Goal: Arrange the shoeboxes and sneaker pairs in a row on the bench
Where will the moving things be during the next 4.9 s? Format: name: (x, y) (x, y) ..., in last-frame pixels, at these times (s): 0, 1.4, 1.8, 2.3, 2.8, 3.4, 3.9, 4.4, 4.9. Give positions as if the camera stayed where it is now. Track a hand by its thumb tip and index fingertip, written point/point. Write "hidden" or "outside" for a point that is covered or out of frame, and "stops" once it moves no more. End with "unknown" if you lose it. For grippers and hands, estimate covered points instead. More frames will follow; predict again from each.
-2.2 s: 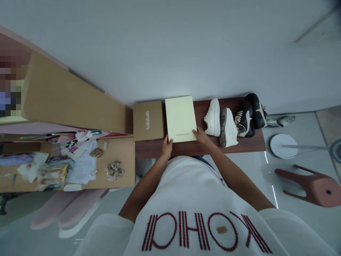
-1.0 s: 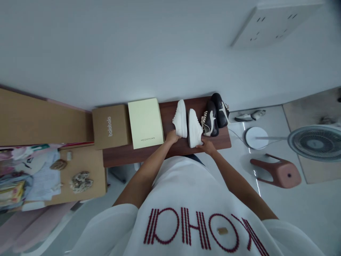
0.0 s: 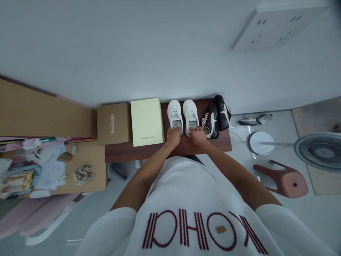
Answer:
black sneaker with cream laces: (211, 122) (210, 121) (211, 119) (208, 116) stops
left hand: (179, 134)/(181, 133) (210, 140)/(208, 136) (213, 137)/(212, 136) (212, 132)/(212, 130) (211, 129)/(212, 129) (214, 128)/(212, 127) (188, 139)/(189, 139) (169, 149)/(171, 142) (177, 131)/(179, 130)
right hand: (190, 134)/(190, 133) (219, 126)/(225, 126) (219, 124)/(225, 124) (219, 129)/(221, 128) (217, 126)/(218, 126) (218, 125)/(219, 123) (204, 131)/(203, 129) (186, 134)/(186, 130) (192, 127)/(191, 128)

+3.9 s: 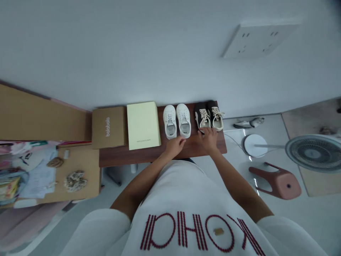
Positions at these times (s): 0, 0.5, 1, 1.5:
white sneaker: (184, 120) (183, 120) (187, 118) (189, 129)
left hand: (184, 142)/(185, 141) (165, 152)/(167, 145) (173, 133)/(175, 133) unknown
right hand: (199, 133)/(198, 131) (181, 137)/(181, 133) (187, 130)/(187, 131) (205, 137)/(206, 136)

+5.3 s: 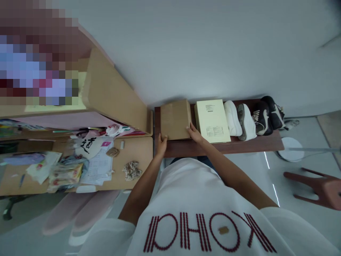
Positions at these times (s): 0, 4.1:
left hand: (167, 136)/(162, 132) (160, 132)/(164, 130)
right hand: (185, 127)/(188, 123) (174, 131)/(176, 126)

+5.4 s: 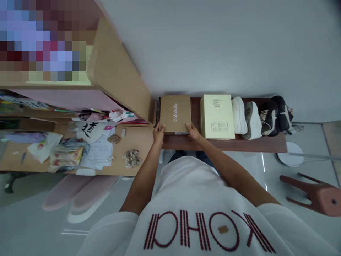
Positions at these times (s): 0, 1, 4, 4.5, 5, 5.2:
pale yellow shoebox: (218, 117) (219, 116) (228, 108) (218, 110) (215, 112) (212, 113)
left hand: (165, 124)/(161, 120) (198, 114)/(191, 107) unknown
right hand: (185, 122)/(186, 121) (220, 110)/(223, 107) (233, 117)/(228, 110) (231, 117)/(229, 112) (225, 119)/(220, 115) (222, 120)/(217, 118)

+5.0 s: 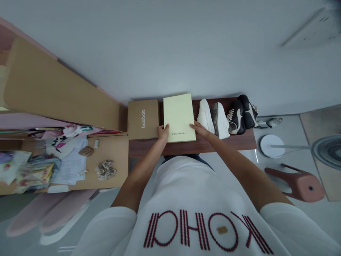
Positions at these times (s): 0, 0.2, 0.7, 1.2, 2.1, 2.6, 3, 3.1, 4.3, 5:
white sneaker: (221, 121) (221, 121) (221, 121) (221, 121) (220, 121) (216, 120) (215, 115) stops
black sneaker with cream laces: (237, 117) (237, 117) (237, 117) (237, 117) (237, 117) (237, 117) (237, 117) (237, 117) (235, 117) (230, 114)
right hand: (189, 124)/(187, 120) (188, 125)/(186, 122) (187, 125)/(186, 123) (189, 123)/(190, 119) (226, 128)/(224, 124) (219, 138)/(220, 136) (214, 132)/(214, 131) (214, 132)/(214, 131) (247, 127)/(252, 120) (243, 127)/(245, 126)

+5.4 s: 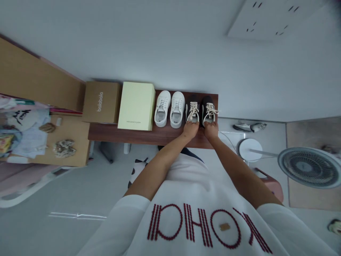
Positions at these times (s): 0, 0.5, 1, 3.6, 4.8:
pale yellow shoebox: (136, 106) (136, 106) (136, 106) (140, 112) (140, 111)
black sneaker with cream laces: (211, 110) (207, 112) (207, 112) (199, 115) (199, 115)
left hand: (195, 127)/(196, 126) (195, 126)/(196, 126) (195, 125)/(195, 125) (91, 112)/(91, 111) (95, 113)/(81, 106)

